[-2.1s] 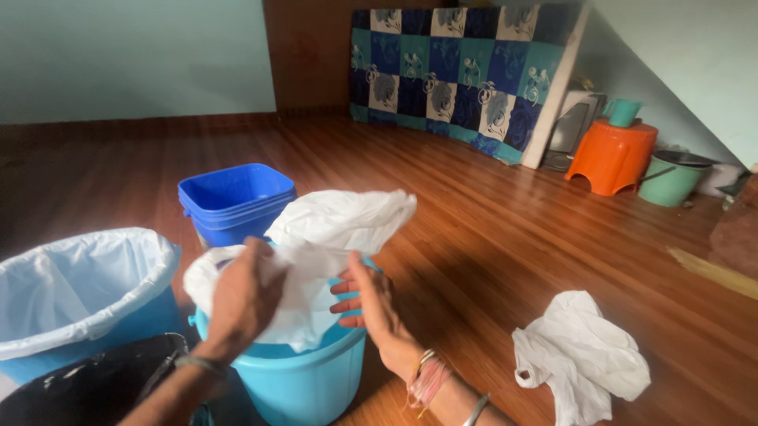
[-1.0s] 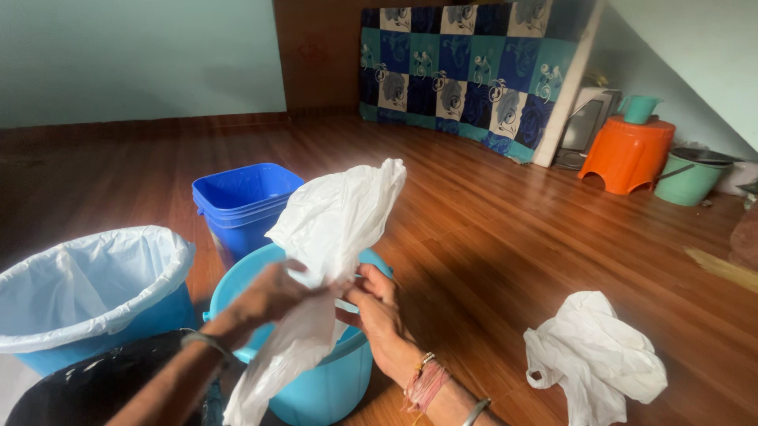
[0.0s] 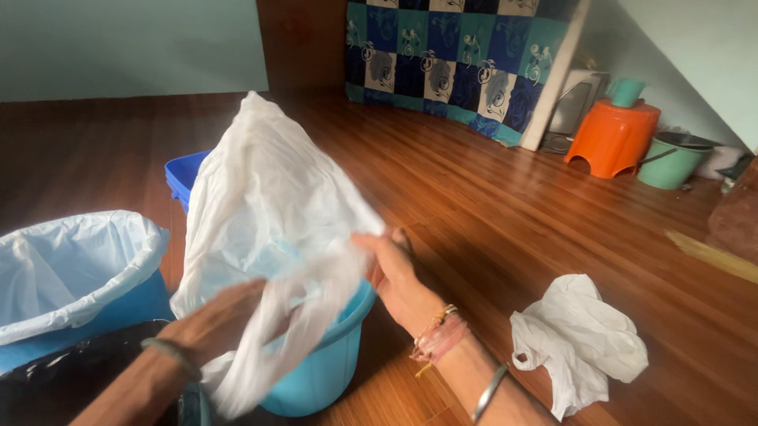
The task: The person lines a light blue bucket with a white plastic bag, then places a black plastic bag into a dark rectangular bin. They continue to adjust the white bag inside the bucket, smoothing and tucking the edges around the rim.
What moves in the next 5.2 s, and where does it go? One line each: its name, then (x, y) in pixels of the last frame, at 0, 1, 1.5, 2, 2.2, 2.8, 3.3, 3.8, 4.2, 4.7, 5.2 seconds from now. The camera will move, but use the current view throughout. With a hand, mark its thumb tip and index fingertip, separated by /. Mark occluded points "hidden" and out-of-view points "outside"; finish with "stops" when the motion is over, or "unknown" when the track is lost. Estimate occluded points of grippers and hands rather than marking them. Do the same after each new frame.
white plastic bag: (278, 237) (278, 314) (288, 335) (283, 329) (294, 337) (294, 333) (288, 343) (298, 345) (299, 342) (289, 341) (302, 351)
left hand: (293, 311)/(301, 295) (303, 305)/(299, 312) (294, 360)/(281, 350) (300, 407)/(295, 395) (317, 337)/(305, 319) (309, 347)/(298, 331) (310, 351)/(304, 348) (305, 306)/(294, 287) (315, 401)/(311, 386) (330, 421)/(329, 398) outside/(335, 425)
right hand: (355, 241)/(371, 222) (314, 303)/(313, 288) (336, 367)/(329, 340) (320, 356)/(311, 326) (338, 402)/(333, 373) (319, 408)/(336, 399) (320, 382)/(336, 359) (341, 344)/(325, 332) (344, 385)/(340, 391) (328, 383)/(343, 369) (344, 360)/(352, 342)

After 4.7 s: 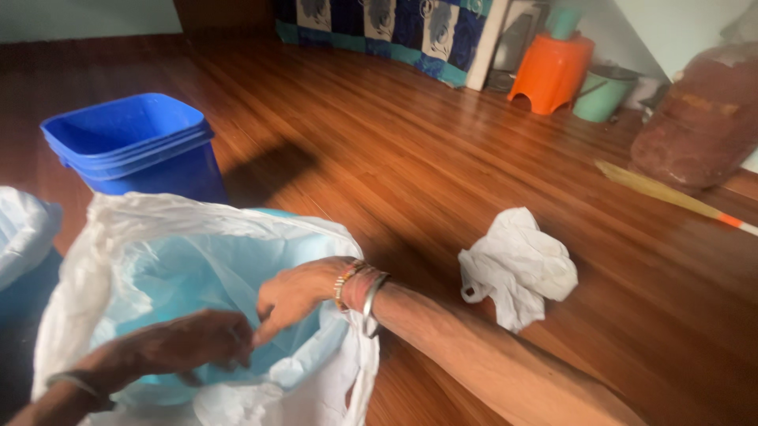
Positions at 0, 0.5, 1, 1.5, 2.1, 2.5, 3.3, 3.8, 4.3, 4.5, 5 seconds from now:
white plastic bag: (207, 308) (224, 316) (211, 281) (207, 296) (192, 308) (204, 303) (225, 304) (234, 302) (189, 305) (198, 300) (192, 310)
light blue round bucket: (225, 329) (225, 329) (225, 329) (225, 329) (225, 329) (225, 329) (225, 329) (212, 317) (189, 321) (198, 315) (193, 320)
left hand: (259, 382)/(262, 358) (261, 400)/(273, 383) (231, 347)/(238, 350) (191, 366)/(197, 354) (181, 323)/(178, 310) (230, 326)/(227, 313) (279, 234)/(279, 212) (252, 207)/(248, 202) (177, 232)/(177, 223) (192, 237)/(182, 221) (176, 262)/(140, 237)
right hand: (258, 344)/(277, 326) (273, 318)/(284, 299) (243, 339)/(293, 349) (178, 355)/(232, 372) (181, 373)/(269, 366) (236, 305)/(274, 307) (308, 268)/(311, 214) (284, 225)/(296, 212) (278, 243)/(279, 232) (216, 226)/(214, 221) (199, 248)/(197, 248)

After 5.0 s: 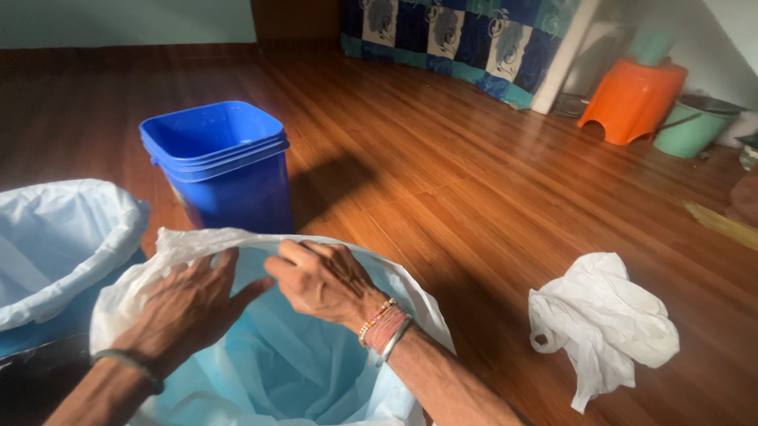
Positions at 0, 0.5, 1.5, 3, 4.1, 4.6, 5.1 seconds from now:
white plastic bag: (275, 337) (274, 339) (283, 340) (283, 342) (269, 322) (256, 322) (254, 326)
light blue round bucket: (275, 349) (275, 355) (275, 360) (280, 361) (283, 368) (261, 377) (258, 378)
left hand: (264, 284)/(232, 253) (236, 310)/(227, 305) (219, 261)/(213, 262) (222, 297)/(209, 278) (378, 373)/(367, 329) (374, 395)/(363, 340) (381, 401)/(371, 373)
right hand: (289, 274)/(287, 273) (274, 300)/(265, 249) (274, 209)/(283, 242) (389, 276)/(393, 264) (394, 317)/(389, 298) (401, 308)/(390, 302) (390, 310)/(397, 305)

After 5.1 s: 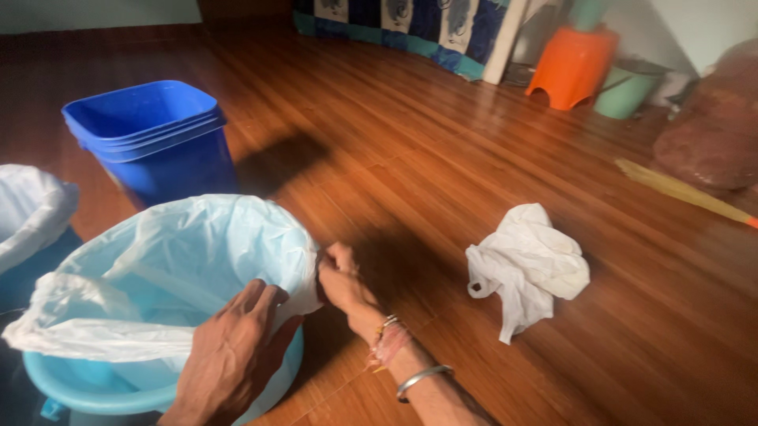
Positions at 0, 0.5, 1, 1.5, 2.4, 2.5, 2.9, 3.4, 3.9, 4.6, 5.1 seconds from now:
white plastic bag: (178, 278) (181, 271) (173, 267) (175, 268) (182, 264) (173, 276) (178, 257) (173, 255) (185, 254) (192, 264) (180, 272)
light blue round bucket: (172, 314) (179, 308) (180, 299) (185, 292) (188, 289) (180, 301) (185, 284) (182, 281) (183, 277) (191, 286) (179, 287)
left hand: (290, 325)/(282, 303) (233, 362)/(237, 321) (205, 363)/(186, 346) (192, 376)/(207, 343) (148, 377)/(98, 283) (163, 386)/(156, 297) (178, 362)/(164, 320) (138, 364)/(141, 336) (106, 383)/(106, 390) (77, 353)/(92, 343) (49, 338)/(69, 345)
right hand: (324, 263)/(332, 259) (248, 353)/(242, 303) (258, 325)/(253, 324) (286, 317)/(272, 320) (269, 316)/(253, 315) (278, 313)/(261, 314) (245, 356)/(231, 319) (210, 326)/(213, 317) (209, 326)/(221, 303) (214, 333)/(233, 319) (224, 324)/(245, 318)

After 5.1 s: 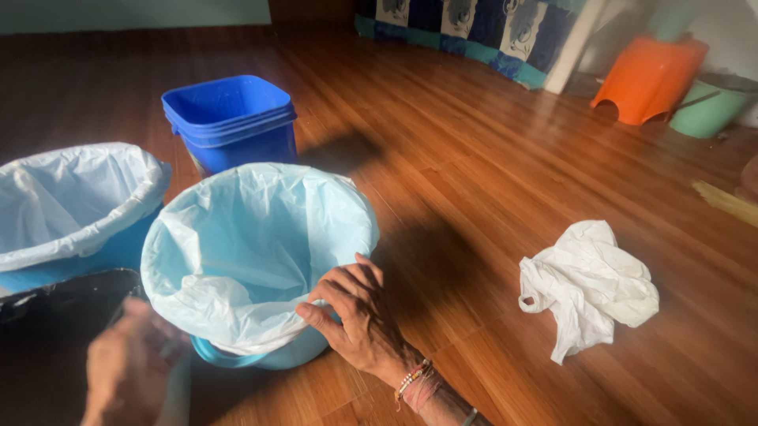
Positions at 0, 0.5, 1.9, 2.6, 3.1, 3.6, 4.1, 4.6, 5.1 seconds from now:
white plastic bag: (258, 257) (260, 253) (360, 295) (346, 303) (338, 290) (337, 294) (354, 290) (348, 290) (317, 255)
light blue round bucket: (263, 271) (265, 269) (360, 301) (349, 304) (341, 289) (338, 291) (355, 287) (348, 286) (317, 263)
left hand: (147, 302)/(160, 310) (171, 312)/(183, 304) (277, 320)/(244, 310) (246, 314)/(258, 234) (249, 294)/(257, 225) (267, 287)/(256, 226) (278, 289)/(269, 229) (271, 288)/(260, 224) (241, 291)/(212, 227)
right hand: (299, 310)/(314, 306) (295, 307)/(310, 305) (304, 345)/(302, 334) (277, 307)/(303, 262) (302, 317)/(317, 283) (311, 355)/(317, 352) (307, 310)/(315, 258) (347, 292)/(358, 278) (281, 310)/(304, 315)

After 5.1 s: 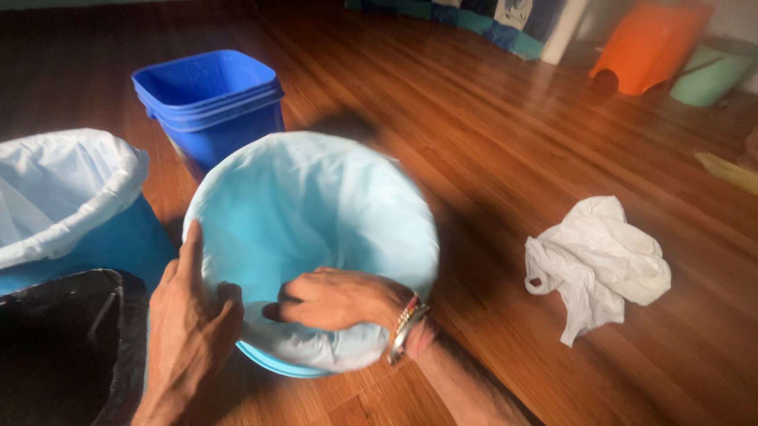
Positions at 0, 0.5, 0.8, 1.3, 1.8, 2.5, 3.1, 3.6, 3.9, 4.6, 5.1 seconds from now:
white plastic bag: (310, 248) (284, 241) (282, 240) (295, 237) (271, 237) (272, 239) (268, 235) (264, 238) (274, 230) (265, 234) (258, 239)
light blue round bucket: (310, 258) (286, 268) (285, 265) (299, 261) (275, 262) (276, 265) (273, 262) (268, 265) (278, 258) (269, 260) (263, 266)
left hand: (227, 293)/(189, 223) (185, 298)/(193, 299) (190, 305)/(231, 321) (243, 295)/(240, 304) (249, 307)/(250, 296) (277, 316)/(284, 308) (247, 308)/(251, 308) (233, 303)/(233, 312) (244, 299)/(247, 301) (223, 308)/(215, 310) (213, 296)/(216, 306)
right hand: (274, 312)/(300, 314) (263, 318)/(276, 311) (277, 347)/(287, 345) (320, 309)/(313, 309) (320, 295)/(333, 294) (318, 296)/(321, 299) (322, 286)/(327, 288) (306, 290)/(312, 290) (296, 290)/(305, 288) (325, 279)/(329, 283) (318, 286)/(317, 289)

